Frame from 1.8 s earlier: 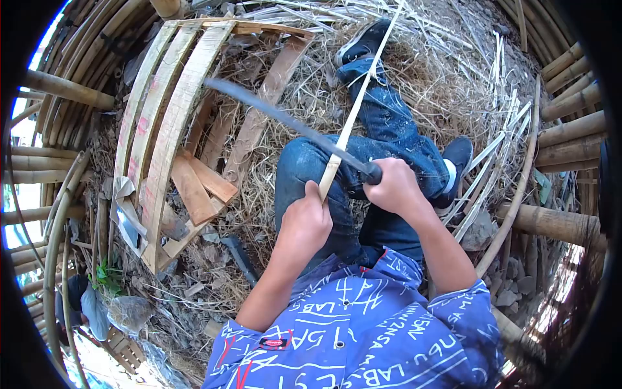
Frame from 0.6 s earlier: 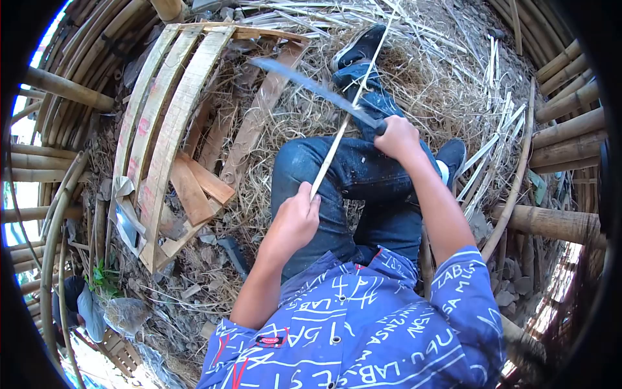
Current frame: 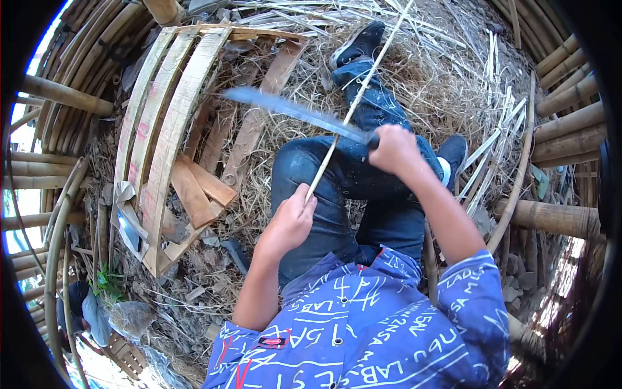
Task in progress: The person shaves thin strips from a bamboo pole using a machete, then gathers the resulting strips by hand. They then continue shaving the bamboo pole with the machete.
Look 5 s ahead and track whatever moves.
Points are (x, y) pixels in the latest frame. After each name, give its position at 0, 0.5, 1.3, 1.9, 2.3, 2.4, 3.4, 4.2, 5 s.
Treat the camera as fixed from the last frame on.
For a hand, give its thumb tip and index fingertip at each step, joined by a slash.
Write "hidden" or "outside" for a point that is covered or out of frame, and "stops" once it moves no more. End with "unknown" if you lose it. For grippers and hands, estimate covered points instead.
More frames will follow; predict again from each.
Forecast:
machete: (311, 117) (329, 98) (366, 85) (386, 80) (381, 72) (359, 94) (407, 74) (368, 141) (445, 63)
long bamboo strip: (357, 99) (355, 93) (378, 104) (392, 104) (406, 100) (410, 93) (391, 113) (404, 119) (398, 111)
left hand: (314, 194)/(308, 199) (313, 194)/(308, 198) (303, 232)/(297, 233) (308, 244)/(301, 249) (314, 240)/(307, 242) (316, 238)/(311, 240) (273, 253)/(265, 250) (285, 251)/(277, 253) (259, 247)/(256, 246)
right hand: (375, 147)/(379, 140) (388, 120)/(392, 113) (426, 111)/(429, 104) (435, 132)/(441, 125) (427, 147)/(428, 139) (427, 153)/(431, 146) (449, 135)/(450, 129) (434, 159)/(435, 149) (458, 123)/(457, 124)

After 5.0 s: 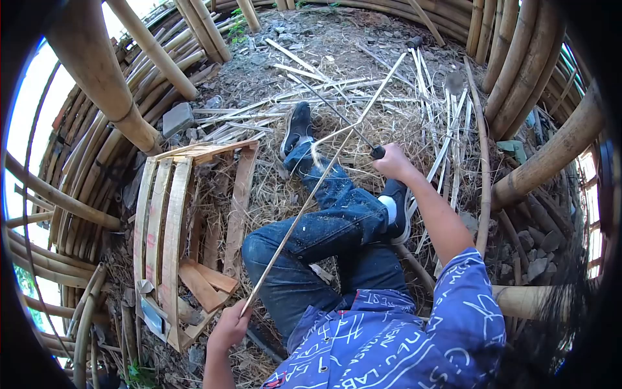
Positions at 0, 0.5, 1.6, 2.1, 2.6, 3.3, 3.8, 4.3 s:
machete: (345, 120) (342, 163) (346, 144) (383, 122) (385, 109) (399, 113) (399, 105) (378, 157)
long bamboo strip: (324, 178) (331, 197) (331, 189) (332, 192) (331, 186) (338, 188) (338, 180) (338, 197)
left hand: (248, 309)/(247, 310) (250, 319)/(249, 321) (249, 312)/(248, 317) (243, 313)/(243, 314) (238, 310)/(239, 313) (239, 312)/(237, 313) (228, 302)/(229, 310) (230, 307)/(228, 316)
right hand: (376, 161)/(378, 162) (393, 169)/(393, 161) (391, 176)/(396, 171) (419, 143)/(423, 138) (405, 152)/(406, 156) (435, 133)/(438, 127) (415, 151)/(418, 153) (424, 165)/(425, 160)

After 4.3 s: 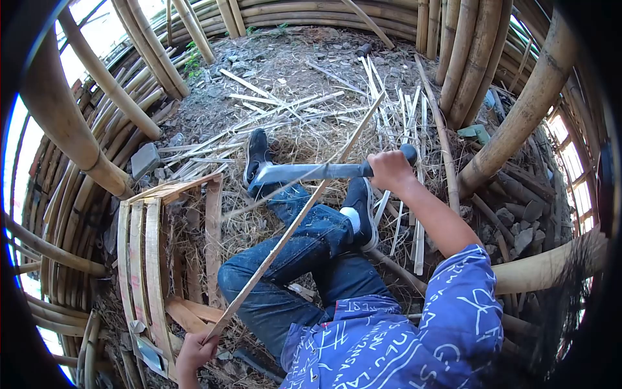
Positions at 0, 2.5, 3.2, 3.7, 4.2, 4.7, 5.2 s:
machete: (330, 171) hidden hidden hidden (364, 132) (362, 179) (385, 217)
long bamboo strip: (299, 216) hidden hidden hidden (277, 223) (188, 196) (188, 259)

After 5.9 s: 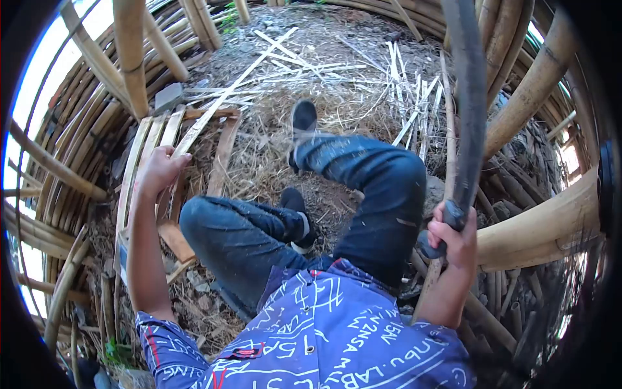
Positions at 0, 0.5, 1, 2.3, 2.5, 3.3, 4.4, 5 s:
machete: (470, 131) (488, 100) (436, 90) (364, 117) (354, 113) (344, 121) (335, 121) (308, 122)
long bamboo strip: (229, 91) (250, 70) (255, 86) (251, 111) stops
thin pale bamboo strip: (416, 112) (416, 112) (416, 112) (416, 112) (416, 112) (405, 124) (409, 121) (410, 119)
left hand: (187, 153)/(178, 160) (220, 113)/(210, 120) (238, 127)/(231, 129) (387, 150)/(371, 139) (374, 151)/(360, 138) (359, 158)/(348, 146) (350, 155)/(337, 142) (326, 163)/(311, 148)
right hand: (431, 220)/(439, 219) (459, 153)/(462, 158) (426, 121)/(429, 125) (367, 137)/(365, 149) (390, 126)/(392, 134) (402, 126)/(404, 125) (404, 125)/(412, 117) (409, 125)/(412, 122)

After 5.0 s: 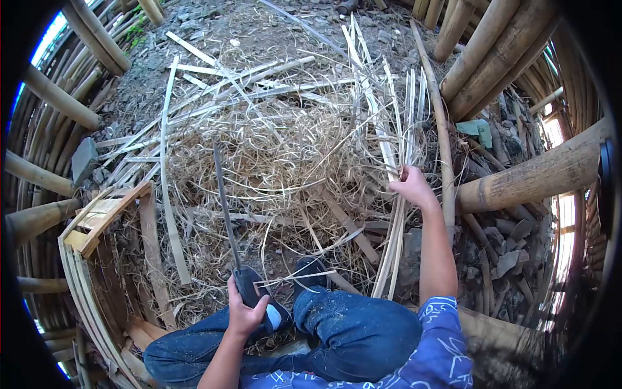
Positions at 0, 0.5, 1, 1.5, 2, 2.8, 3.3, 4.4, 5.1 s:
machete: (228, 224) (205, 250) (184, 278) (180, 292) (191, 290) (184, 299) (181, 309) (202, 347) (168, 350)
long bamboo strip: (371, 102) (368, 117) (358, 145) (358, 145) (355, 141) (389, 208) outside hidden hidden
left hand: (268, 294)/(242, 269) (252, 317)/(225, 295) (237, 337)/(213, 320) (230, 342)/(208, 329) (238, 348)/(212, 328) (231, 355)/(203, 333) (230, 362)/(204, 341) (249, 383)/(225, 364) outside/(200, 372)
right hand: (389, 184)/(393, 170) (386, 208)/(395, 180) (405, 237)/(419, 217) (454, 233)/(457, 234) (362, 224)/(372, 212) (426, 271)/(415, 278) outside unknown

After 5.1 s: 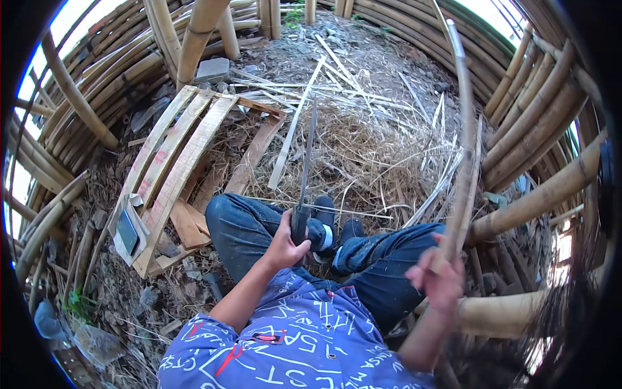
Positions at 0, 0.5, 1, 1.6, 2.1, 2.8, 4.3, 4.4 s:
machete: (306, 170) (290, 161) (315, 164) (342, 196) (352, 194) (370, 191) (344, 162) (348, 161)
long bamboo strip: (467, 146) (325, 165) (325, 158) (317, 145) (317, 145) (317, 145) (408, 140) (411, 142)
left hand: (310, 239)/(300, 210) (303, 229)/(288, 200) (320, 228)/(307, 197) (341, 234)/(331, 204) (345, 238)/(335, 216) (305, 222)/(294, 211) (343, 219)/(334, 223) (346, 222)/(336, 226)
right hand: (442, 262)/(436, 233) (316, 258)/(313, 250) (315, 250)/(321, 234) (333, 218)/(326, 213) (334, 226)/(325, 223) (353, 228)/(356, 221) (389, 206)/(387, 196) (391, 205)/(389, 196)

